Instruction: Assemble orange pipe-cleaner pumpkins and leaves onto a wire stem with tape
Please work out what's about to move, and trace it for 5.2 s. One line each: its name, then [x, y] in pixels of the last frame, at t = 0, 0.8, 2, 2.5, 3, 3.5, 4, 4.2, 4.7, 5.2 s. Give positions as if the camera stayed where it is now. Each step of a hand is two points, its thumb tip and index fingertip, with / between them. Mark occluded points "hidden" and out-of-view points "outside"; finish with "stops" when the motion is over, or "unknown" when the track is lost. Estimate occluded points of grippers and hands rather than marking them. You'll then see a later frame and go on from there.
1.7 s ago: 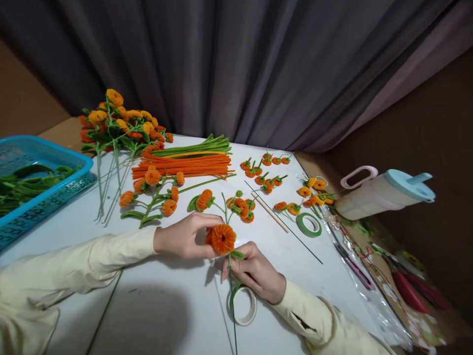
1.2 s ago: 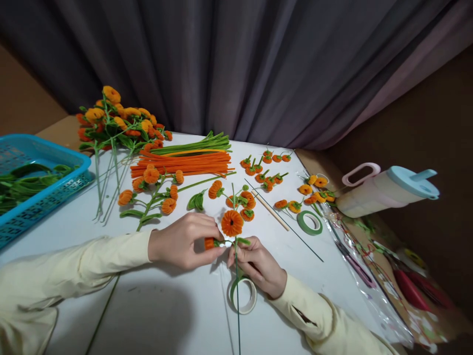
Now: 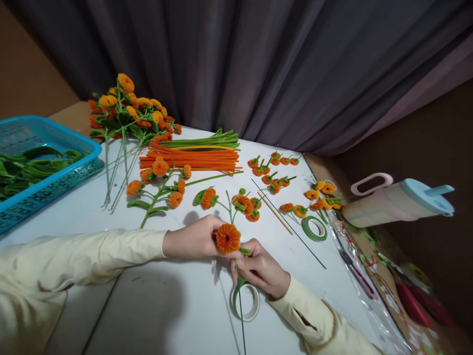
wire stem with orange pipe-cleaner blooms: [234, 249] [233, 245] [231, 229] [231, 235] [230, 236] [230, 234] [232, 229] [227, 225] stops
green floral tape roll with white core: [245, 301] [245, 301] [245, 301] [245, 301] [245, 301] [245, 301] [245, 301] [246, 284] stops
left hand: [240, 262]/[233, 253] [243, 253]/[231, 253] [233, 230]/[223, 238] [236, 238]/[229, 243] [243, 246]/[229, 247] [241, 245]/[226, 241] [239, 234]/[231, 234] [235, 230]/[229, 230] [236, 230]/[227, 233] [230, 224]/[231, 221]
right hand: [234, 258]/[230, 277] [233, 254]/[229, 267] [229, 238]/[225, 258] [232, 245]/[228, 258] [230, 244]/[220, 254] [231, 242]/[228, 260] [231, 236]/[227, 253] stops

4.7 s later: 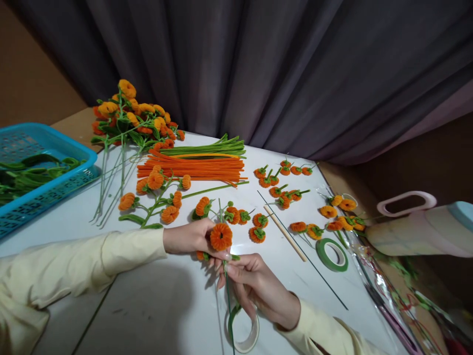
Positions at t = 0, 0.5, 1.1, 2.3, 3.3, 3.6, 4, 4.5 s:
left hand: [233, 260]/[223, 262] [227, 252]/[229, 245] [230, 225]/[224, 225] [233, 227]/[231, 239] [229, 238]/[233, 243] [231, 235]/[229, 244] [228, 228]/[229, 242] [231, 259]/[229, 259]
right hand: [226, 262]/[217, 282] [227, 261]/[220, 283] [225, 263]/[219, 289] [225, 267]/[223, 294] [229, 266]/[225, 286] [229, 264]/[225, 290] [231, 264]/[224, 283] [230, 266]/[227, 290]

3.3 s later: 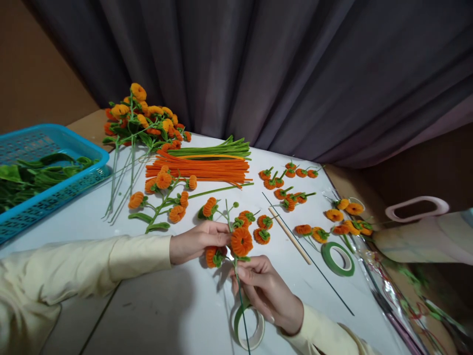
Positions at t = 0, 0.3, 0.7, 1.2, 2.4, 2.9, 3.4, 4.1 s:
wire stem with orange pipe-cleaner blooms: [234, 255] [235, 255] [236, 254] [236, 254] [231, 263] [238, 276] [258, 290] [253, 240]
green floral tape roll with white core: [248, 326] [248, 326] [248, 326] [248, 326] [248, 326] [248, 326] [248, 319] [247, 308]
left hand: [236, 238]/[239, 243] [238, 236]/[235, 245] [235, 228]/[235, 243] [238, 259]/[235, 259] [240, 278]/[226, 269] [238, 284]/[236, 289] [277, 313]/[256, 310] [253, 234]/[242, 242]
right hand: [235, 266]/[231, 285] [235, 264]/[231, 289] [237, 265]/[230, 283] [236, 266]/[232, 290] [232, 276]/[227, 296] [236, 298]/[235, 310] unknown

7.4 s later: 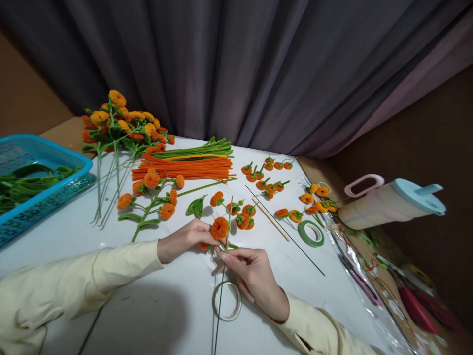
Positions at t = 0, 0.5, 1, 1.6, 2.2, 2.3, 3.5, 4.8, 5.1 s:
wire stem with orange pipe-cleaner blooms: [225, 245] [225, 245] [224, 246] [223, 247] [220, 243] [220, 245] [226, 235] stops
left hand: [219, 242]/[224, 248] [223, 237]/[230, 238] [228, 241]/[229, 240] [227, 248]/[224, 248] [226, 247]/[215, 249] [226, 248]/[216, 250] [207, 229]/[222, 228] [227, 243]/[221, 256] [226, 241]/[216, 252]
right hand: [221, 253]/[220, 268] [222, 253]/[220, 267] [219, 256]/[219, 276] [217, 255]/[214, 267] [218, 252]/[217, 274] [217, 253]/[217, 275] [221, 243]/[216, 260] [221, 246]/[212, 266] [221, 247]/[211, 260]

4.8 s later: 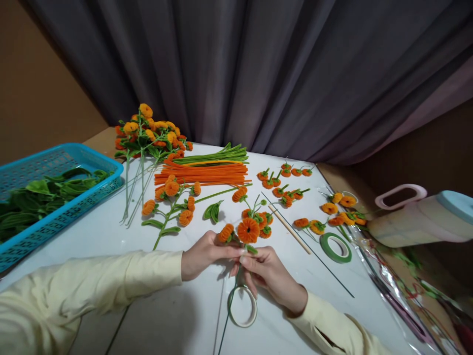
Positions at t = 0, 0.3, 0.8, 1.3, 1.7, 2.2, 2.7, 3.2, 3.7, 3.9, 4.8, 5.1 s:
left hand: [245, 252]/[238, 264] [244, 249]/[234, 259] [245, 251]/[238, 261] [248, 259]/[252, 258] [247, 246]/[243, 270] [249, 247]/[248, 262] [247, 243]/[248, 265] [247, 250]/[243, 270] [247, 251]/[245, 270] [248, 252]/[246, 270] [247, 254]/[252, 258] [247, 254]/[252, 258]
right hand: [239, 254]/[229, 274] [239, 255]/[228, 267] [240, 259]/[234, 271] [241, 273]/[230, 285] [244, 252]/[235, 264] [236, 254]/[231, 274] [242, 253]/[239, 270] [233, 258]/[231, 277] [239, 256]/[230, 278] [240, 262]/[226, 278] [265, 242]/[265, 249] [262, 236]/[268, 226]

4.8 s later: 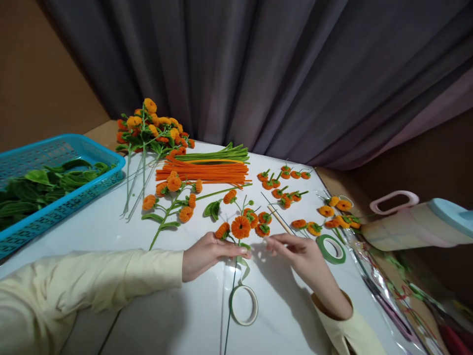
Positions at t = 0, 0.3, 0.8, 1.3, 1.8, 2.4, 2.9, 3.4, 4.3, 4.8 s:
wire stem with orange pipe-cleaner blooms: [239, 242] [239, 242] [240, 242] [239, 246] [239, 247] [238, 247] [238, 247] [239, 253] [239, 260] [245, 270]
small orange pipe-cleaner pumpkin: [262, 230] [263, 230] [279, 224] [264, 239] [256, 245] [250, 245] [248, 244] [252, 249] [250, 258] [256, 287]
left hand: [247, 251]/[251, 255] [247, 251]/[251, 255] [248, 252]/[250, 257] [249, 256]/[250, 258] [248, 259]/[250, 258] [248, 258]/[248, 264] [248, 258]/[251, 255] [250, 263]/[252, 255] [251, 275]/[251, 258] [250, 305]/[256, 272]
right hand: [265, 240]/[264, 247] [261, 234]/[267, 225] [281, 231]/[269, 222] [274, 255]/[256, 238] [270, 258]/[255, 241] [255, 254]/[251, 245] [261, 265]/[262, 252] [241, 277]/[249, 275] [244, 285]/[245, 281] [241, 306]/[247, 305]

